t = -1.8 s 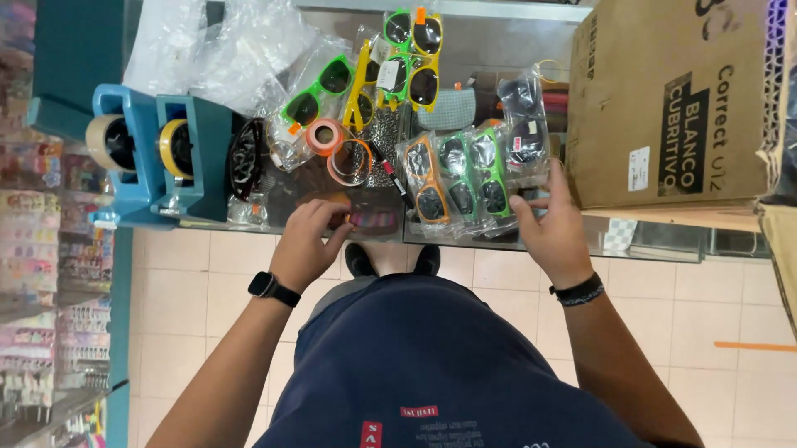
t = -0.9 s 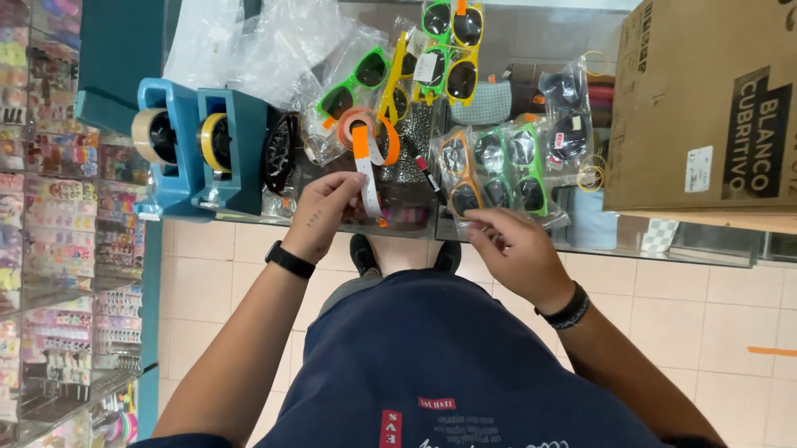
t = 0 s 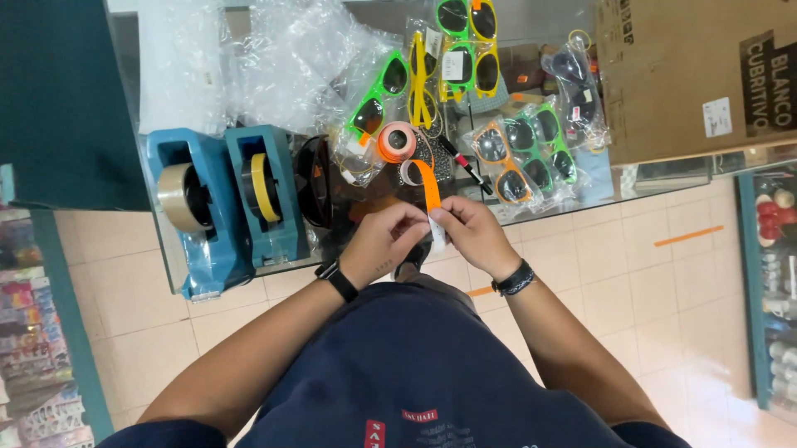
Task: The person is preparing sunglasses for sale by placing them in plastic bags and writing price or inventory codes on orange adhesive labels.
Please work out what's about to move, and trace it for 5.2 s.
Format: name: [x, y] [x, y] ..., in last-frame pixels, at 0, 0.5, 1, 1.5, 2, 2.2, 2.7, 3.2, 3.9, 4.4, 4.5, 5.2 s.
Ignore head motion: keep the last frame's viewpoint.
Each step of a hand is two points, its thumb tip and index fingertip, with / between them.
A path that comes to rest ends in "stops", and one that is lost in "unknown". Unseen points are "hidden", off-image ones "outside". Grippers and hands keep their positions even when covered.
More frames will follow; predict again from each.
orange label strip: [428, 187] [408, 182] [390, 195] [391, 190] [402, 188] [410, 168] [408, 184] [403, 179] [399, 173] [393, 165] [391, 162] [405, 160]
black and red marker: [464, 164] [464, 164] [464, 164] [464, 164] [464, 164] [464, 164] [447, 146] [470, 183] [469, 180] [490, 172] [495, 164] [508, 181]
left hand: [423, 226]/[424, 220] [420, 190]/[389, 154] [405, 209]/[393, 213] [405, 219]/[403, 206] [414, 252]/[413, 222] [403, 250]/[412, 233] [406, 245]/[419, 216] [417, 234]/[415, 197] [408, 200]/[404, 196] [406, 199]/[404, 179] [413, 206]/[408, 174] [432, 259]/[433, 184]
right hand: [434, 211]/[431, 218] [446, 234]/[440, 225] [448, 232]/[439, 226] [451, 210]/[448, 206] [400, 183]/[396, 176] [351, 201]/[347, 198] [430, 155]/[438, 149] [436, 197]/[440, 190] [445, 186]/[447, 181] [452, 179]/[448, 177] [450, 170]/[447, 168] [442, 169]/[442, 165]

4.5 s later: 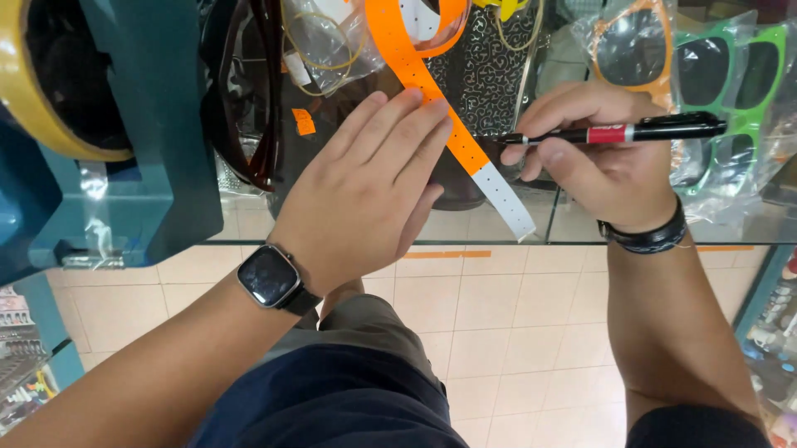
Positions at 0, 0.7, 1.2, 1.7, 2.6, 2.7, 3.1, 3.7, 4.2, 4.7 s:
orange label strip: [421, 82] [448, 82] [450, 93] [456, 94] [461, 98] [460, 98] [462, 97] [463, 95] [462, 90] [455, 88]
black and red marker: [606, 133] [618, 166] [614, 188] [604, 195] [594, 201] stops
left hand: [441, 187]/[449, 119] [445, 276]/[490, 150] [457, 280]/[497, 155] [443, 283]/[503, 139] [438, 263]/[501, 137] [438, 258]/[500, 137] [441, 264]/[499, 137] [450, 259]/[499, 137] [450, 247]/[492, 133] [450, 235]/[490, 132]
right hand: [541, 134]/[532, 126] [522, 127]/[522, 116] [530, 145]/[514, 135] [518, 172]/[514, 126] [510, 176]/[504, 139] [506, 176]/[503, 142] [514, 179]/[506, 140] [526, 186]/[511, 134] [527, 188]/[510, 139] [530, 184]/[514, 131]

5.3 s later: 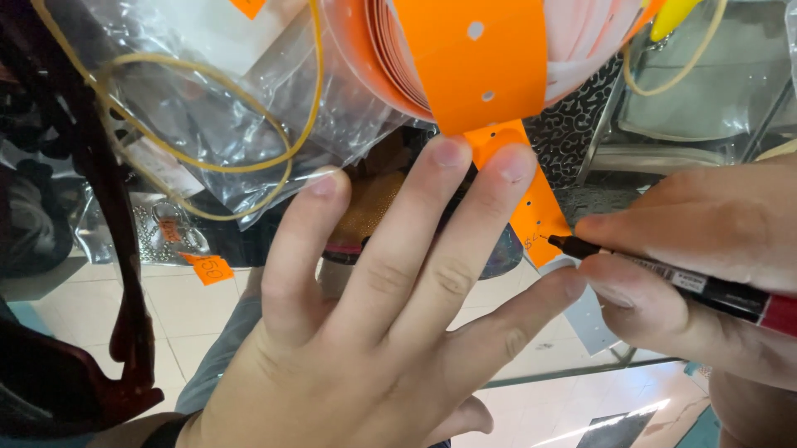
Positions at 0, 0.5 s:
left hand: [503, 402]/[592, 257] [520, 413]/[594, 259]

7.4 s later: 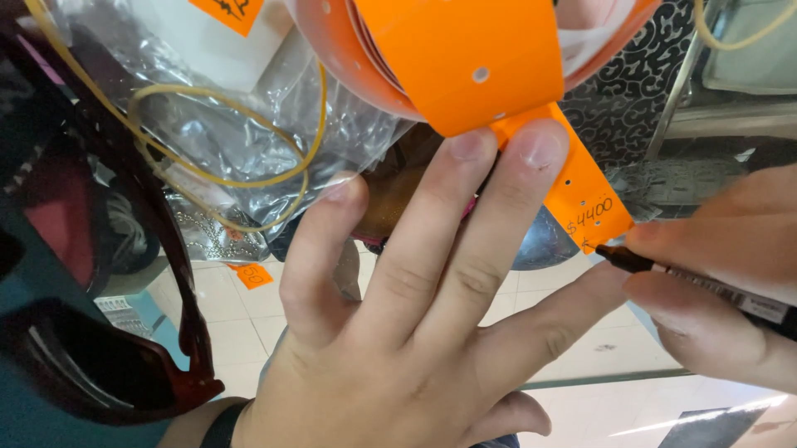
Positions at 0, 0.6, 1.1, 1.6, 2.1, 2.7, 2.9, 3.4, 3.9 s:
black and red marker: [722, 292] [720, 296] [727, 289] [735, 283] [744, 280] [736, 291] [733, 288] [736, 291] [741, 275]
left hand: [578, 447]/[639, 254] [569, 442]/[641, 252] [570, 420]/[635, 252] [578, 434]/[641, 251] [585, 436]/[648, 250] [584, 426]/[641, 243] [586, 425]/[645, 248] [579, 428]/[638, 251] [583, 419]/[632, 248]
right hand: [650, 298]/[629, 221] [653, 301]/[637, 234] [652, 290]/[643, 222] [661, 287]/[649, 214] [663, 263]/[656, 192] [573, 129]/[571, 99] [573, 128]/[570, 100] [573, 123]/[571, 96] [665, 238]/[659, 177]

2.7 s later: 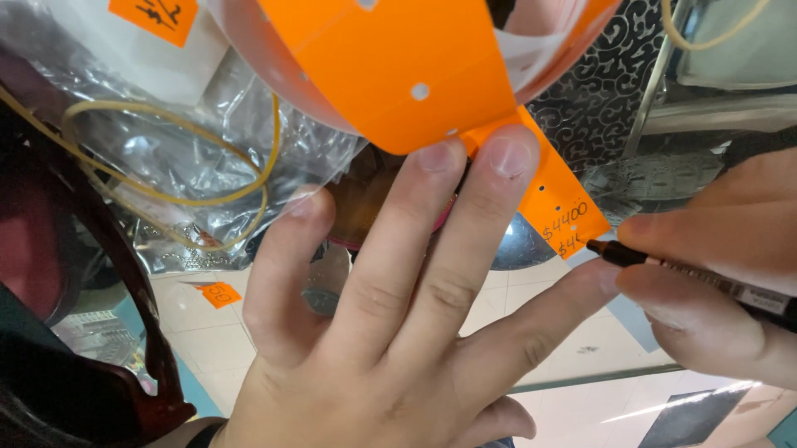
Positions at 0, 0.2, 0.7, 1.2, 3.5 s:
left hand: [564, 437]/[615, 252] [566, 436]/[620, 257] [559, 439]/[613, 260] [563, 428]/[607, 257] outside/[629, 262]
right hand: [557, 127]/[553, 98] [556, 127]/[552, 98] [556, 121]/[553, 94] [644, 238]/[637, 178] unknown

